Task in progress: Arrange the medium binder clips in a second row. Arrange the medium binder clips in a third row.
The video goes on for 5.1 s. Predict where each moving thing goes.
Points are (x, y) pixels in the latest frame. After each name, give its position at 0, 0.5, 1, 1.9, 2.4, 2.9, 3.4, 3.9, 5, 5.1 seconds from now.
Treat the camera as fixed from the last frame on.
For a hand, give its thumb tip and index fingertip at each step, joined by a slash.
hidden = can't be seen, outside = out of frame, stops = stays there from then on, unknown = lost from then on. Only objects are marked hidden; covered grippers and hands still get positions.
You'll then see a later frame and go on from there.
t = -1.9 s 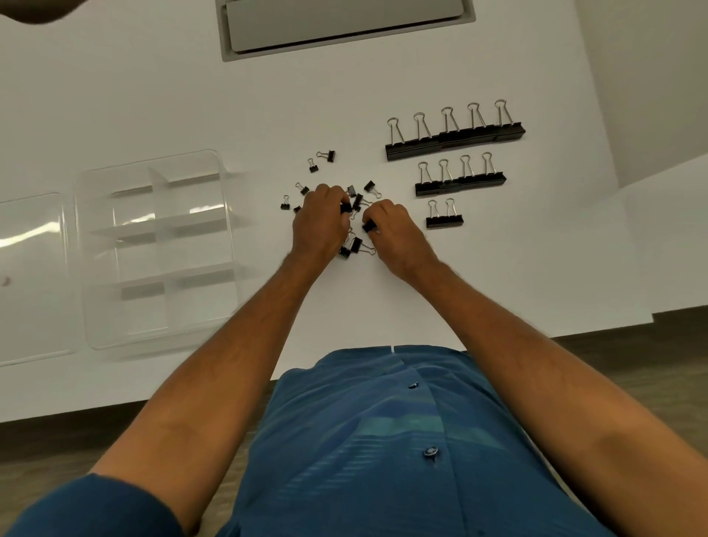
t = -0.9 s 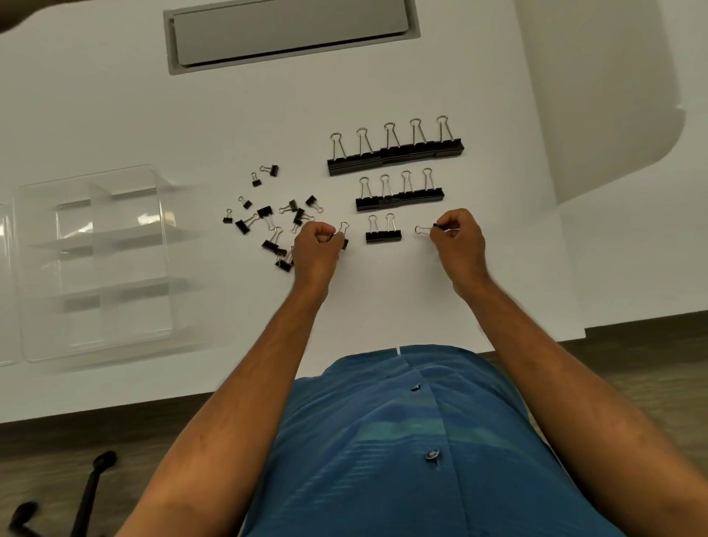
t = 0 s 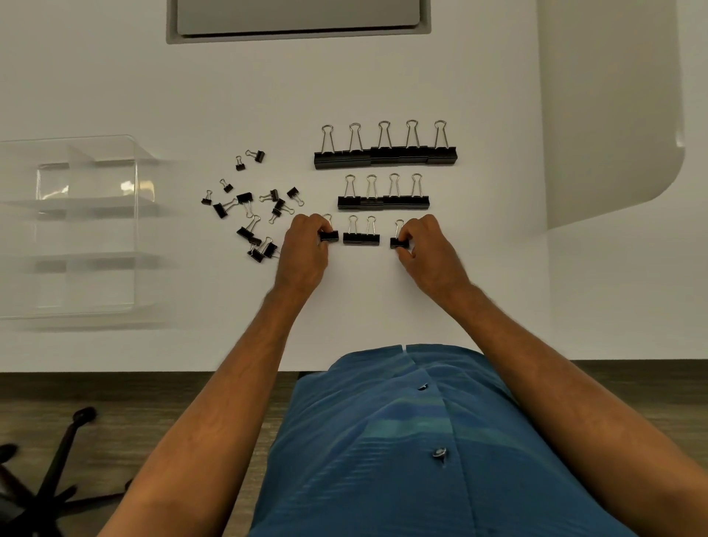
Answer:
medium black binder clip: (329, 236) (336, 237) (342, 238) (362, 242) stops
medium black binder clip: (399, 242) (392, 237) (394, 239) (414, 241) stops
medium black binder clip: (352, 238) (352, 238) (359, 239) (378, 242) stops
medium black binder clip: (371, 239) (371, 239) (377, 240) (396, 242) stops
medium black binder clip: (244, 233) (244, 233) (244, 233) (244, 233) (244, 233) (244, 233) (244, 233) (243, 236) (233, 259) (233, 259)
medium black binder clip: (270, 249) (270, 249) (270, 249) (270, 249) (270, 249) (270, 249) (270, 249) (269, 248) (247, 253) (246, 251)
left hand: (320, 243)/(327, 231) (338, 245)/(340, 225) (347, 245)/(346, 231) (366, 249)/(365, 235) (355, 256)/(354, 227) (274, 265)/(277, 251) (227, 250)/(230, 232) (237, 244)/(238, 231) (236, 265)/(234, 252) (236, 264)/(234, 252)
right hand: (401, 249)/(404, 242) (390, 245)/(388, 230) (388, 245)/(387, 232) (406, 249)/(406, 235) (402, 253)/(409, 226) (332, 255)/(330, 234) (265, 269)/(268, 234) (269, 261)/(272, 243) (248, 265)/(257, 238) (247, 263)/(255, 237)

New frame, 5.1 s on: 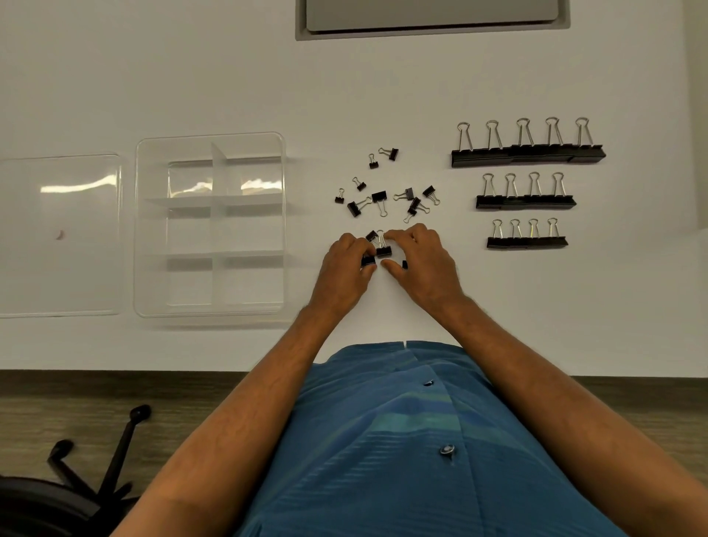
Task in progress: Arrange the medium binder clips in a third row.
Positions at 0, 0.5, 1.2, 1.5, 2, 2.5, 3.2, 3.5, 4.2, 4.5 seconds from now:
medium black binder clip: (368, 259) (367, 259) (367, 260) (367, 260) (366, 259) (382, 269) (497, 277) (495, 278) (495, 280) hidden
medium black binder clip: (384, 251) (394, 256) (391, 262) (389, 262) (390, 262) (418, 270) (513, 284) stops
medium black binder clip: (405, 265) (405, 265) (414, 257) (406, 261) (404, 262) (433, 273) (532, 286) (528, 282) (530, 283) hidden
left hand: (373, 264)/(371, 252) (373, 263)/(371, 251) (373, 265)/(370, 251) (372, 264)/(370, 252) (372, 264)/(370, 253) (388, 275)/(386, 264) (502, 285)/(501, 274) (503, 286)/(502, 273) (505, 288)/(503, 275) (498, 282)/(496, 267)
right hand: (385, 263)/(392, 237) (396, 263)/(404, 252) (401, 266)/(408, 246) (393, 274)/(397, 250) (396, 268)/(393, 249) (425, 277)/(423, 267) (519, 291)/(519, 280) (519, 288)/(516, 279) (521, 290)/(519, 282) (522, 281)/(522, 269)

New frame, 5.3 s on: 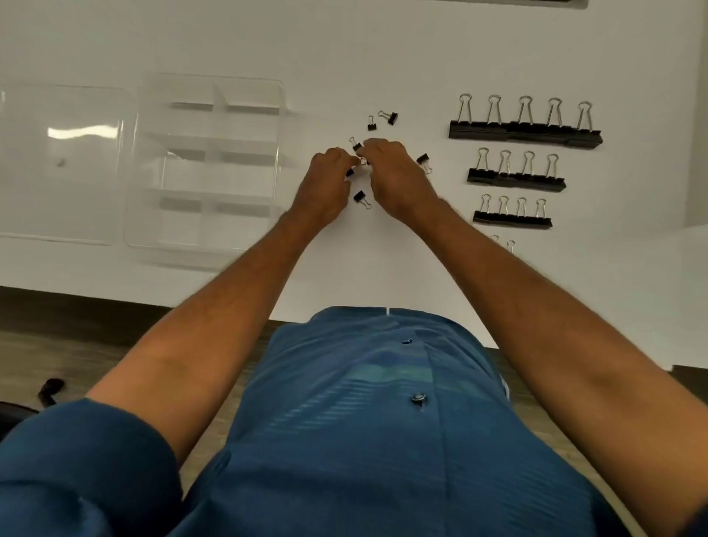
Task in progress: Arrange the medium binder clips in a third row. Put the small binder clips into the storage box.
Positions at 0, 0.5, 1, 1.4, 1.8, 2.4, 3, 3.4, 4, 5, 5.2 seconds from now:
medium black binder clip: hidden hidden hidden (478, 256) (478, 256) (478, 256) (490, 259) (503, 262) hidden hidden hidden
medium black binder clip: (494, 257) (494, 257) (494, 257) (494, 257) (494, 257) (494, 257) (508, 262) (522, 264) hidden (509, 257) (509, 257)
medium black binder clip: hidden hidden hidden (509, 260) (509, 260) (509, 260) (517, 264) (530, 266) stops
medium black binder clip: (350, 173) (346, 177) (423, 231) (456, 245) (460, 250) (466, 252) (476, 256) (489, 259) hidden hidden hidden
medium black binder clip: (365, 161) (371, 182) (470, 225) (540, 263) (532, 261) (524, 262) (532, 264) (545, 267) stops
tiny black binder clip: hidden hidden (404, 177) (404, 177) (404, 177) (404, 177) (404, 177) (404, 177) (404, 177) (390, 188) (385, 187)
left hand: (341, 183)/(352, 163) (341, 184)/(343, 177) (436, 234)/(429, 224) (468, 248)/(459, 238) (473, 259)/(464, 238) (475, 262)/(475, 246) (485, 265)/(483, 250) (499, 269)/(497, 250) (383, 213)/(382, 195) (355, 204)/(357, 201) (353, 204)/(355, 204)
right hand: (384, 178)/(363, 157) (391, 182)/(378, 176) (460, 227)/(469, 223) (533, 261)/(547, 265) (537, 267)/(544, 256) (522, 271)/(523, 254) (528, 272)/(529, 258) (538, 276)/(543, 257) (451, 232)/(447, 219) (392, 195)/(389, 184) (387, 191)/(386, 189)

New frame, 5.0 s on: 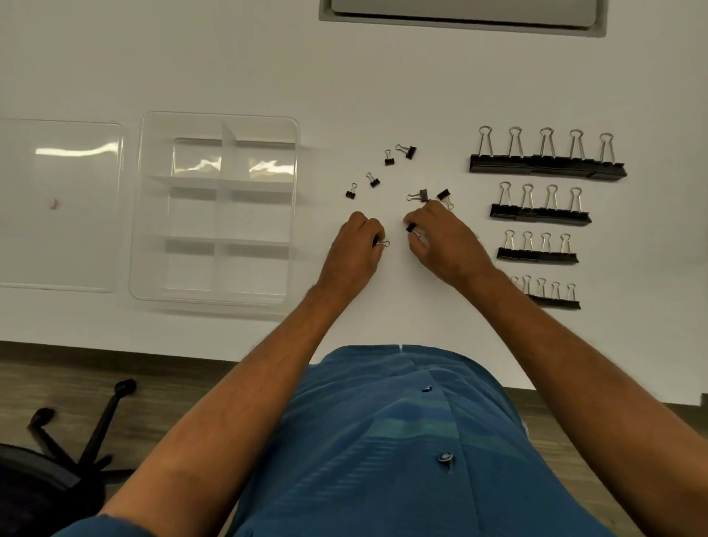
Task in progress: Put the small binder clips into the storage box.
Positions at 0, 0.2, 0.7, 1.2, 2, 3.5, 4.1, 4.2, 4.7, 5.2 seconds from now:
small black binder clip: (376, 240) (378, 243) (380, 242) (378, 239) (389, 254) stops
small black binder clip: (410, 152) (410, 152) (415, 173) (419, 195) hidden hidden hidden hidden hidden hidden
tiny black binder clip: (351, 194) (351, 194) (351, 194) (351, 194) hidden (374, 193) (368, 188) (365, 178) hidden hidden
tiny black binder clip: (389, 161) (389, 161) (389, 161) (389, 161) (389, 161) (389, 161) (389, 161) (389, 161) (378, 157) (368, 160)
tiny black binder clip: (412, 227) (406, 226) (383, 183) (383, 183) (383, 183) (395, 193) (396, 193) (403, 189) (411, 185) (396, 156)
left hand: (375, 244)/(377, 241) (373, 243)/(375, 244) (376, 242)/(375, 241) (377, 241)/(377, 240) (371, 210)/(372, 195) (372, 196)/(372, 191) (371, 188)/(368, 180) (368, 178)/(368, 167) (380, 163)/(378, 158) (358, 169)/(370, 161)
right hand: (414, 234)/(410, 223) (408, 230)/(407, 227) (398, 167)/(397, 157) (412, 223)/(415, 192) (418, 220)/(413, 194) (382, 200)/(379, 183) (395, 198)/(399, 191) (398, 194)/(404, 187) (403, 185)/(397, 183) (385, 163)/(376, 152)

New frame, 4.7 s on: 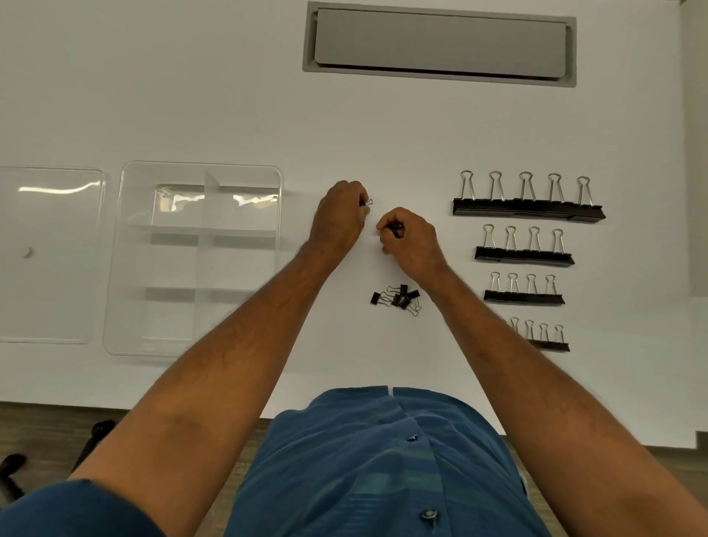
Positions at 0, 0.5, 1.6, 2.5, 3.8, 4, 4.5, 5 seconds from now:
small black binder clip: (375, 298) (375, 298) (375, 298) (393, 300) (382, 297) (380, 299) (370, 306) (382, 289)
small black binder clip: (413, 295) (413, 295) hidden (411, 306) (409, 302) (406, 304) (408, 311) (408, 312)
small black binder clip: (403, 289) (403, 289) hidden (409, 299) hidden hidden (400, 305) (400, 305)
tiny black binder clip: (363, 202) (342, 209) hidden (264, 218) stops
tiny black binder clip: (396, 229) (381, 203) (269, 207) stops
left hand: (365, 208)/(363, 203) (342, 216)/(354, 209) (234, 211)/(236, 195) (397, 313)/(395, 294) (390, 308)/(395, 303) (387, 310)/(392, 304) (374, 318)/(379, 313) (385, 305)/(384, 301)
right hand: (388, 231)/(382, 228) (369, 211)/(360, 201) (263, 192)/(250, 191) (400, 318)/(401, 290) (413, 316)/(414, 299) (417, 314)/(416, 296) (432, 306)/(427, 299) (408, 323)/(413, 309)

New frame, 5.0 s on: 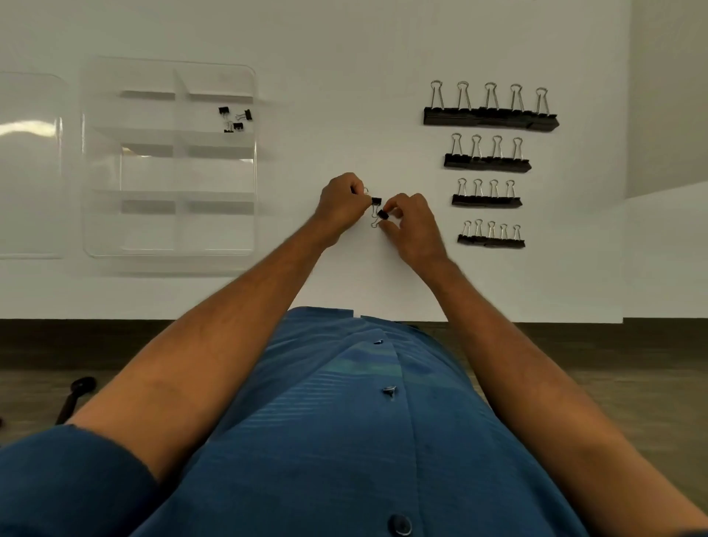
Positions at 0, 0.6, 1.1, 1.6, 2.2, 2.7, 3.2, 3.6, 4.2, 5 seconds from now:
small black binder clip: (358, 190) (342, 203) (325, 211) (314, 210) (307, 199) (135, 104) (126, 89) hidden hidden hidden
small black binder clip: (376, 202) (376, 202) (373, 202) (373, 203) (377, 200) (297, 122) (172, 81) (148, 98) (162, 107) (162, 107)
left hand: (361, 205)/(360, 198) (342, 212)/(350, 206) (326, 216)/(333, 212) (316, 214)/(322, 210) (308, 203)/(318, 197) (154, 111)/(152, 92) (128, 101)/(138, 93) (137, 130)/(113, 106) (165, 142)/(142, 114) (440, 231)/(441, 209)
right hand: (383, 225)/(388, 212) (376, 219)/(391, 213) (383, 204)/(381, 207) (368, 213)/(369, 202) (363, 212)/(367, 206) (271, 134)/(269, 129) (154, 83)/(147, 87) (139, 93)/(130, 96) (164, 94)/(157, 90) (476, 221)/(473, 215)

